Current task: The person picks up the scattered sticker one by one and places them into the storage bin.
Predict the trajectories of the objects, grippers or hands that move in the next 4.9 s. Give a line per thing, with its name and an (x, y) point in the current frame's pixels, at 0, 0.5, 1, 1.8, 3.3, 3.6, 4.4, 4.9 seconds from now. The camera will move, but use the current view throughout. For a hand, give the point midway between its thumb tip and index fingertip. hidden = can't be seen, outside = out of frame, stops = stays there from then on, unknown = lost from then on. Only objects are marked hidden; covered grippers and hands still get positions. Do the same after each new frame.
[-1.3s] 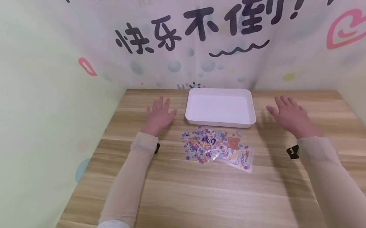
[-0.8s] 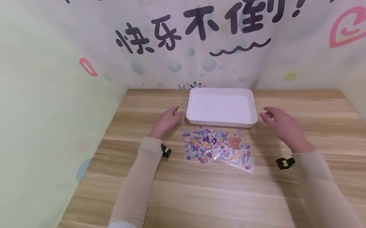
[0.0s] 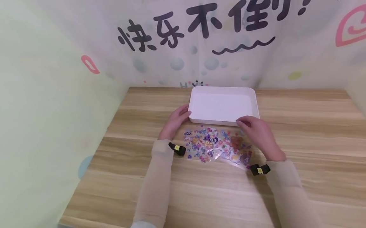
clear sticker sheet with purple pony: (206, 141) (206, 141) (207, 144) (208, 143) (210, 141) (212, 141) stops
right hand: (235, 122) (222, 131) (215, 142) (217, 141) (220, 139) (222, 137) (226, 137) (226, 136)

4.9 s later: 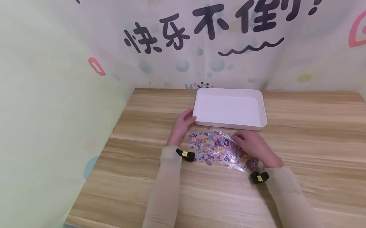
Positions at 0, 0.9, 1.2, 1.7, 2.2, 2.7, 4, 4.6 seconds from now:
clear sticker sheet with purple pony: (218, 144) (218, 142) (218, 137) (215, 133) (213, 126) (213, 114) (214, 100) (213, 97)
right hand: (232, 139) (233, 137) (234, 135) (232, 132) (230, 128) (231, 119) (228, 106) (227, 104)

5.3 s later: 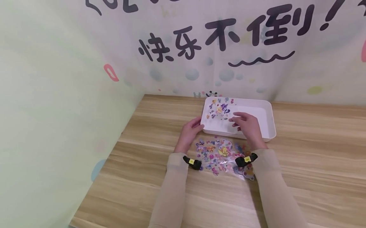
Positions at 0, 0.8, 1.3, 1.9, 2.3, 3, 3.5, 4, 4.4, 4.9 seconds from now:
clear sticker sheet with purple pony: (220, 109) (218, 115) stops
right hand: (232, 115) (229, 119) (230, 120) (232, 118) (228, 123) (226, 128) (226, 126) stops

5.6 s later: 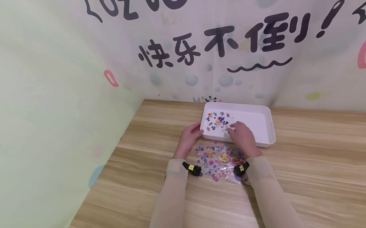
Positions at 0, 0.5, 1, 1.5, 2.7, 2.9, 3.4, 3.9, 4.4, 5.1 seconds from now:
right hand: (229, 129) (232, 125) (243, 126) (248, 137) (245, 155) (242, 157) (241, 162) (241, 161) (240, 156) (240, 156)

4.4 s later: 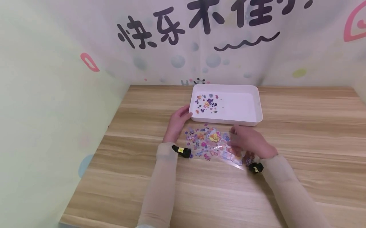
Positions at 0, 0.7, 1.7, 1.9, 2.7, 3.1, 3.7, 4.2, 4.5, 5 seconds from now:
clear sticker sheet with yellow pony: (210, 138) (211, 138) (211, 140) (211, 140) (215, 139) (216, 140) (216, 137) (216, 131) (217, 122) (222, 111)
right hand: (229, 139) (228, 139) (226, 142) (225, 144) (230, 137) (232, 136) (231, 133) (233, 127) (236, 121) (241, 114)

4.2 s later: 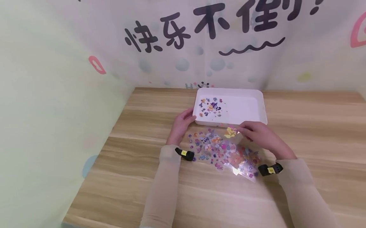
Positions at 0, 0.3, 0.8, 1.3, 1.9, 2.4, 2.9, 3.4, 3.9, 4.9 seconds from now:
clear sticker sheet with yellow pony: (220, 134) (221, 126) (226, 114) (226, 109) (221, 103) (218, 100) (216, 100) (215, 103) (214, 105) (213, 108)
right hand: (237, 131) (240, 125) (245, 118) (244, 114) (236, 109) (232, 106) (229, 106) (227, 108) (227, 110) (225, 112)

